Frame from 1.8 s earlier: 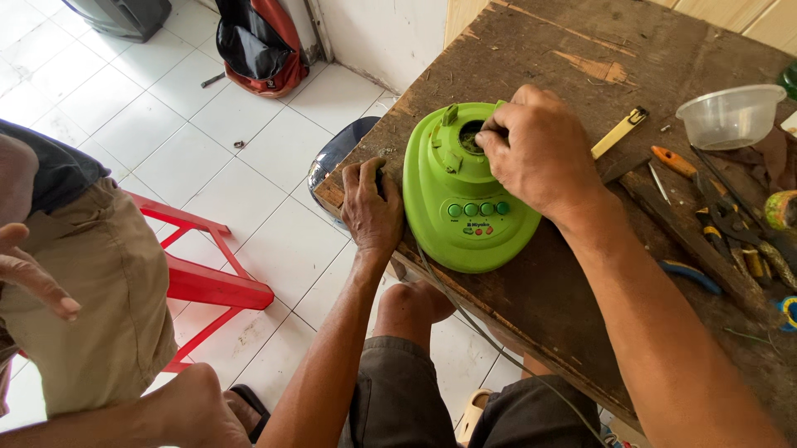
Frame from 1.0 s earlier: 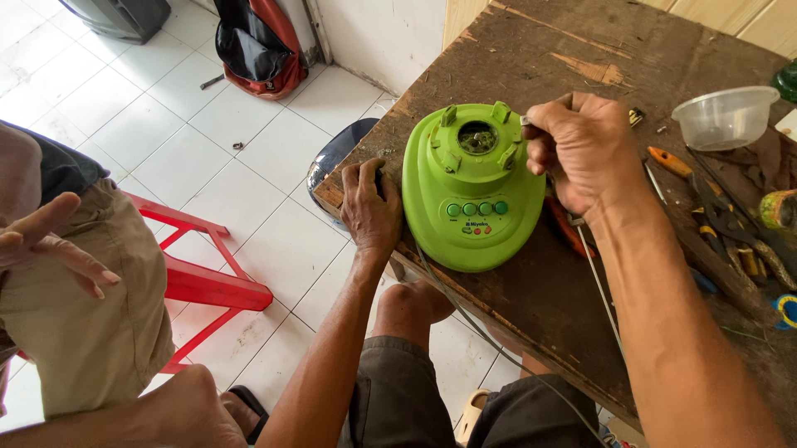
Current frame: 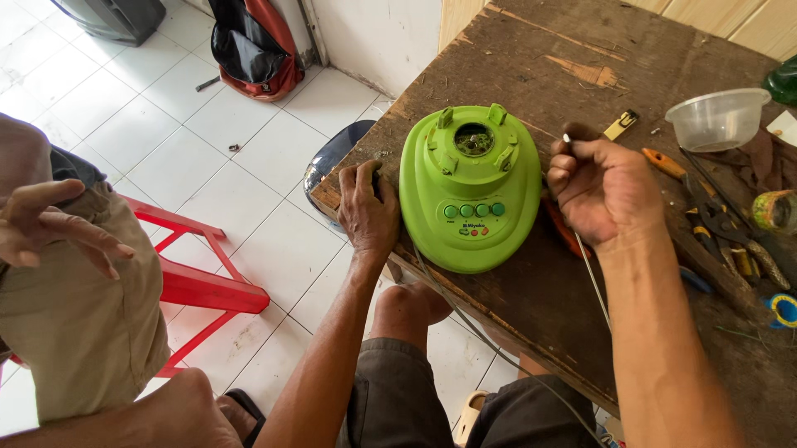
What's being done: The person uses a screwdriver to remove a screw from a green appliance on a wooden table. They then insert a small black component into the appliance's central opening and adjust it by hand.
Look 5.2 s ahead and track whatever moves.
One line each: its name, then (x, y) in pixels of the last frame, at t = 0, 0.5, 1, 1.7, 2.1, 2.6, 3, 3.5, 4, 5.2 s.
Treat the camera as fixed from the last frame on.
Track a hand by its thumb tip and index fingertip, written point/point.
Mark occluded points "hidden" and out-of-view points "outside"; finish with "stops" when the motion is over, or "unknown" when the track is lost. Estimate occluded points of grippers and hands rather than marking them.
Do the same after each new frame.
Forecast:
black round blender coupler: (376, 183) (376, 183) (377, 184) (376, 183) (377, 182) (376, 182) (375, 182) (375, 182) (375, 183) (460, 159)
small square metal nut: (567, 138) (553, 141) hidden hidden hidden hidden hidden hidden hidden (545, 177)
left hand: (381, 179)/(380, 165) (380, 178)/(379, 164) (382, 180)/(381, 166) (383, 181)/(380, 166) (380, 178)/(380, 165) (382, 180)/(379, 165) (382, 180)/(380, 165) (380, 178)/(380, 165) (382, 179)/(380, 165) (502, 165)/(498, 150)
right hand: (570, 148)/(570, 133) (555, 146)/(558, 133) (479, 129)/(469, 124) (472, 135)/(472, 131) (458, 134)/(490, 135) (463, 131)/(472, 135) (477, 137)/(469, 131) (468, 137)/(475, 134) (466, 132)/(474, 133) (544, 177)/(535, 167)

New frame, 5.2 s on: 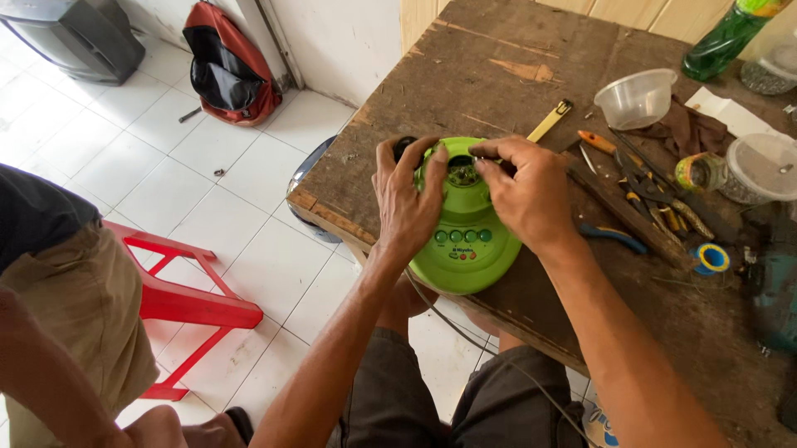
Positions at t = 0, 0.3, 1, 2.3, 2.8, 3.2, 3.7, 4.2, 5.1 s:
black round blender coupler: (405, 149) (408, 154) (409, 152) (420, 163) stops
small square metal nut: (478, 158) (467, 162) (463, 168) stops
left hand: (438, 150)/(439, 139) (442, 161)/(441, 142) (437, 157)/(439, 141) (451, 174)/(460, 165) (449, 175)/(461, 161) (449, 178)/(460, 166) stops
right hand: (478, 158)/(469, 151) (468, 167)/(457, 157) stops

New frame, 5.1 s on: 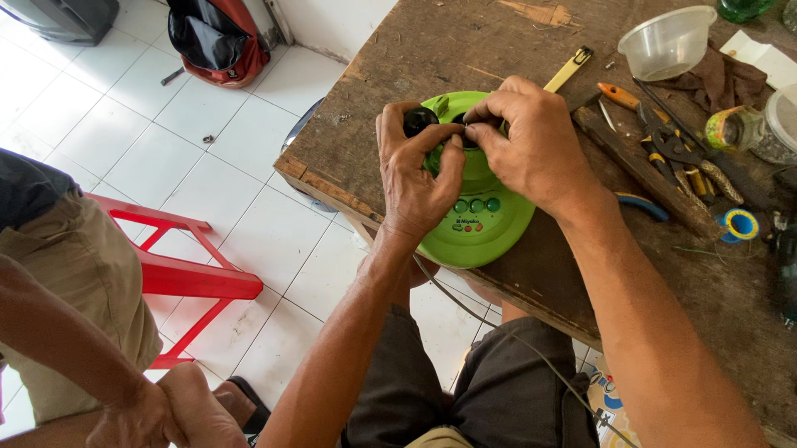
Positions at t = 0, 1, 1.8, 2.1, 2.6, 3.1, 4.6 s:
left hand: (453, 139)/(465, 128) (451, 141)/(460, 127) (440, 140)/(452, 118) stops
right hand: (472, 129)/(468, 122) (467, 125)/(472, 121) (460, 125)/(480, 121) (465, 128)/(464, 119) (462, 126)/(474, 122) (474, 129)/(458, 114) (464, 125)/(485, 120)

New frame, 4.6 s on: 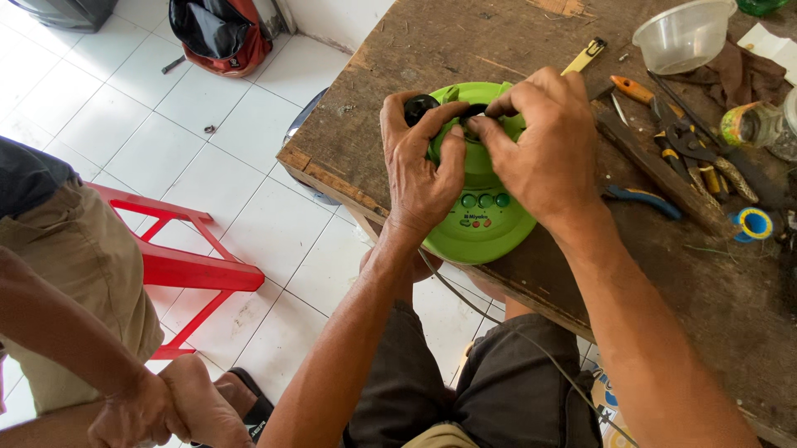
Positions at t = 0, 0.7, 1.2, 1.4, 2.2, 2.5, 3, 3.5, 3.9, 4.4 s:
right hand: (475, 117)/(497, 112) (474, 120)/(489, 102) (508, 114)/(501, 96) (485, 120)/(503, 101) (517, 114)/(507, 97) (490, 112)/(503, 101) (487, 121)/(500, 98) (507, 107)/(504, 97) (481, 119)/(504, 95) (486, 116)/(502, 97)

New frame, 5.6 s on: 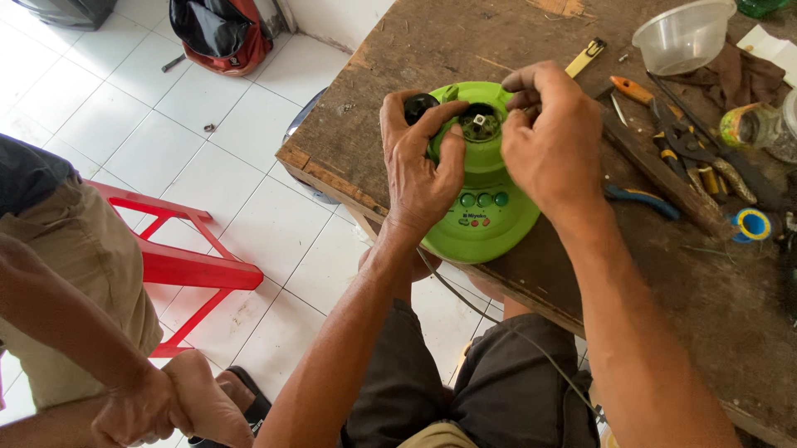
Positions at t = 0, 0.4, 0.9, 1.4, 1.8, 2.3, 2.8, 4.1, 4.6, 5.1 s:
black round blender coupler: (421, 107) (421, 107) (419, 108) (419, 109) (419, 108) (423, 110) (423, 111) (414, 109) (408, 108) (402, 106)
left hand: (451, 130)/(466, 108) (452, 131)/(466, 107) (450, 132)/(464, 108) (451, 130)/(464, 107) (450, 130)/(463, 107) (461, 128)/(471, 116) (459, 128)/(470, 117) (447, 130)/(459, 107) (443, 130)/(453, 99) (439, 129)/(444, 92)
right hand: (524, 111)/(506, 89) (473, 122)/(495, 112) (481, 120)/(487, 111) (483, 121)/(471, 112) (506, 116)/(478, 107) (524, 108)/(491, 108) (524, 114)/(493, 105) (468, 114)/(502, 111) (490, 125)/(465, 108) (461, 106)/(494, 107)

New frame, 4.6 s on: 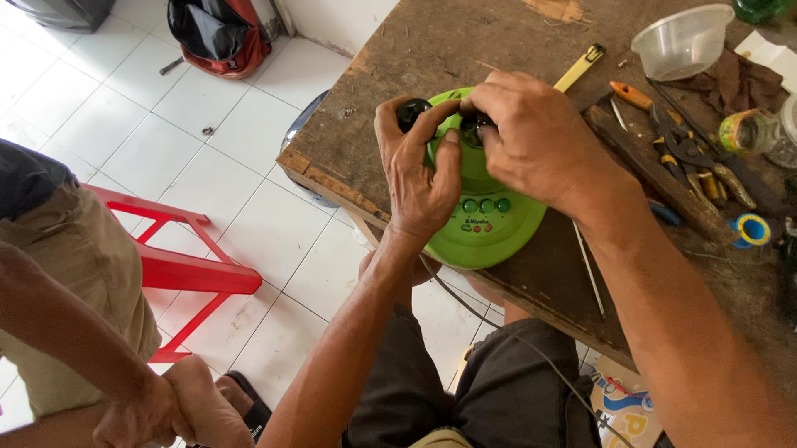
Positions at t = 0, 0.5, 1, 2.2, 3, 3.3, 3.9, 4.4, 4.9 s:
black round blender coupler: (412, 113) (406, 112) (406, 112) (410, 110) (408, 113) (424, 113) (335, 139) (313, 177) (344, 314)
left hand: (447, 136)/(457, 105) (443, 135)/(449, 98) (442, 136)/(449, 99) (446, 133)/(452, 98) (439, 120)/(448, 92) (435, 112)/(412, 59) (368, 139)/(333, 96) (340, 177)/(309, 139) (363, 311)/(350, 286)
right hand: (493, 131)/(469, 114) (465, 111)/(498, 112) (472, 125)/(504, 115) (484, 123)/(482, 100) (596, 104)/(581, 122) (575, 193)/(567, 197) (556, 190)/(557, 201) (557, 186)/(561, 200) (557, 189)/(562, 209)

